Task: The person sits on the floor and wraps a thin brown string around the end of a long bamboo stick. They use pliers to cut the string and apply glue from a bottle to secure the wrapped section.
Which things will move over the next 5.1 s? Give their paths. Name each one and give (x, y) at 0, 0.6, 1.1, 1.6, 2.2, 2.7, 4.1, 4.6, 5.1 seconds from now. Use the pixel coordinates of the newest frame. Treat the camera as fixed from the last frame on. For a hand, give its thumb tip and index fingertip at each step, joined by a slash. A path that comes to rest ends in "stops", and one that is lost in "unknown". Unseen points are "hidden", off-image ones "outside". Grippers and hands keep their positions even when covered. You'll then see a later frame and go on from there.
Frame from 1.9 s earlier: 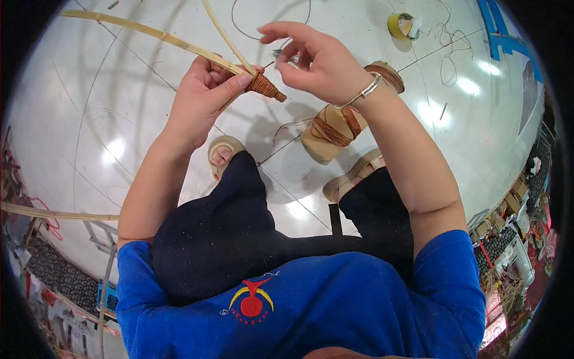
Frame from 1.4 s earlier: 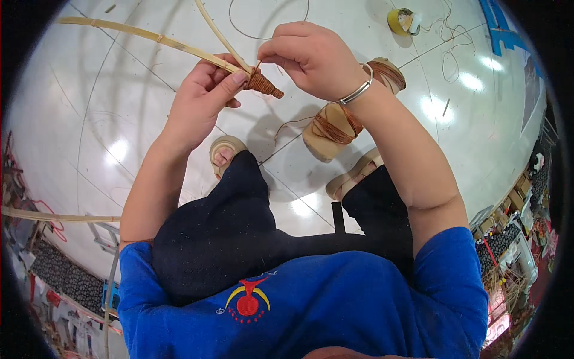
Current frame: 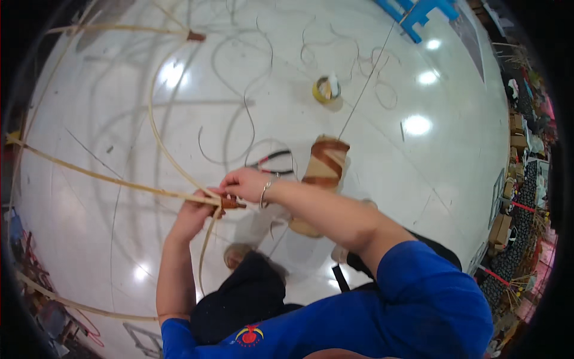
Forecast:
curved bamboo frame: (117, 181) (110, 179) (114, 180) (153, 188) (165, 186) (165, 186) (168, 186) (165, 187) (135, 187)
white glue bottle: (333, 86) (336, 88) (337, 85) (253, 204) (246, 203) (245, 209) (255, 204) (260, 204) (300, 146)
left hand: (216, 202)/(222, 193) (217, 200)/(222, 195) (215, 198)/(218, 193) (214, 197)/(220, 192) (215, 193)/(220, 188) (215, 192)/(220, 187) (215, 191)/(218, 185) (212, 193)/(217, 187) (208, 197)/(211, 187)
right hand: (224, 194)/(222, 192) (327, 82)/(346, 71) (336, 78)/(348, 74) (254, 211)/(247, 194) (248, 209)/(246, 190) (247, 213)/(246, 196) (257, 207)/(258, 191) (264, 207)/(264, 190) (297, 153)/(295, 137)

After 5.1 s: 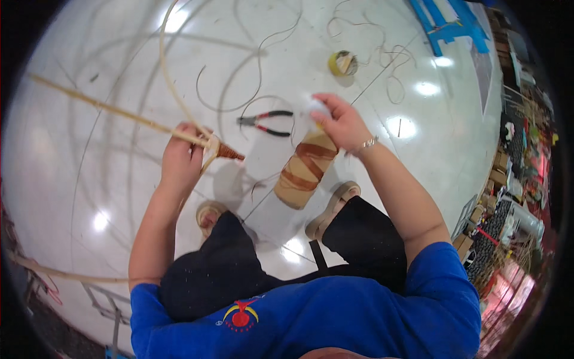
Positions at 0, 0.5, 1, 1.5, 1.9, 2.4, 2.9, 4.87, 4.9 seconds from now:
curved bamboo frame: (121, 112) (114, 106) (114, 106) (121, 103) (133, 109) (135, 112) (136, 113) (152, 121) (152, 121)
white glue bottle: (317, 109) (356, 69) (354, 65) (354, 65) (354, 65) (354, 65) (354, 65) (259, 160) (257, 161)
red and black pliers: (265, 122) (265, 122) (262, 122) (273, 119) (268, 144) (258, 142) (257, 143) (259, 130) (259, 130)
left hand: (200, 141)/(206, 131) (163, 150)/(170, 157) (167, 142)/(175, 157) (198, 141)/(201, 130) (216, 139)/(224, 129) (219, 129)/(223, 125) (221, 130)/(225, 126) (181, 145)/(182, 138) (182, 143)/(183, 137)
right hand: (311, 115)/(310, 100) (357, 63)/(369, 68) (268, 131)/(269, 109) (276, 130)/(266, 120) (288, 157)/(265, 139) (280, 153)/(255, 138) (279, 155)/(257, 144) (267, 160)/(265, 137) (263, 169)/(260, 146)

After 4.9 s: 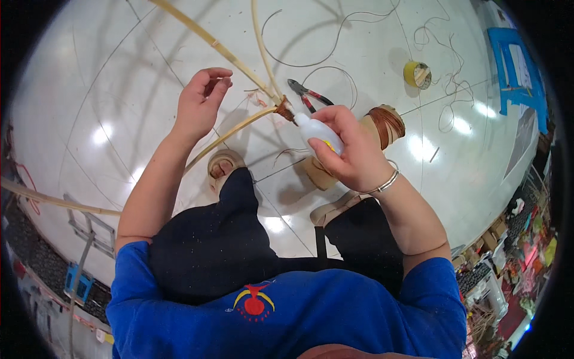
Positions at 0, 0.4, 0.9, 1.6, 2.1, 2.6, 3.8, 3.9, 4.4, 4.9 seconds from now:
curved bamboo frame: (213, 42) (213, 42) (213, 42) (213, 42) (213, 42) (213, 42) (213, 42) (213, 42) (216, 108) (195, 141)
white glue bottle: (320, 135) (315, 136) (338, 144) (417, 73) (417, 78) (409, 62) (251, 158) (227, 150) (222, 147) (222, 147)
yellow tape roll: (417, 75) (417, 75) (417, 75) (417, 75) (410, 72) (402, 63) (250, 164) (226, 155) (221, 150) (221, 150)
cardboard spool of brown string: (370, 135) (370, 135) (370, 135) (370, 135) (370, 135) (370, 135) (370, 135) (370, 135) (370, 135) (336, 153)
left hand: (223, 82)/(226, 75) (221, 83)/(224, 76) (210, 77)/(213, 71) (216, 231)/(197, 211) (199, 342)/(186, 330) (255, 357)/(256, 352) (203, 310)/(204, 313) (171, 262)/(168, 265) (175, 206)/(175, 199) (175, 194)/(173, 190)
right hand: (315, 144)/(318, 118) (310, 141)/(311, 120) (330, 152)/(330, 131) (410, 67)/(413, 73) (409, 72)/(419, 82) (391, 64)/(415, 59) (265, 161)/(244, 133) (237, 156)/(223, 128) (326, 169)/(340, 151) (310, 151)/(315, 134)

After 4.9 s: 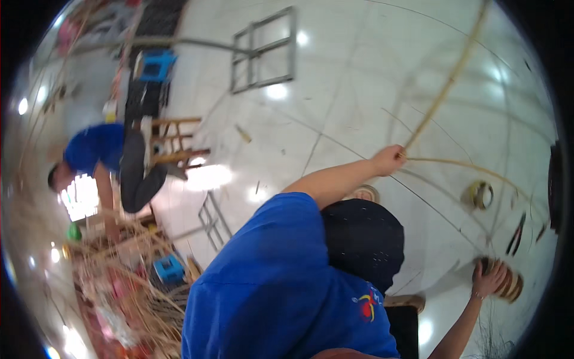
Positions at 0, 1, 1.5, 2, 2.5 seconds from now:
curved bamboo frame: (457, 163) (488, 163) (491, 184) (495, 197) (495, 197)
cardboard spool of brown string: (500, 279) (485, 298) (487, 301) (472, 294) (421, 305)
left hand: (405, 160)/(402, 155) (401, 167)/(401, 164) (404, 182)/(405, 178) (391, 223)/(389, 221) (499, 264)/(487, 292)
right hand: (484, 262)/(502, 258) (452, 306)/(460, 293) (452, 304)/(469, 294) (461, 296)/(474, 297) (391, 341)/(427, 305)

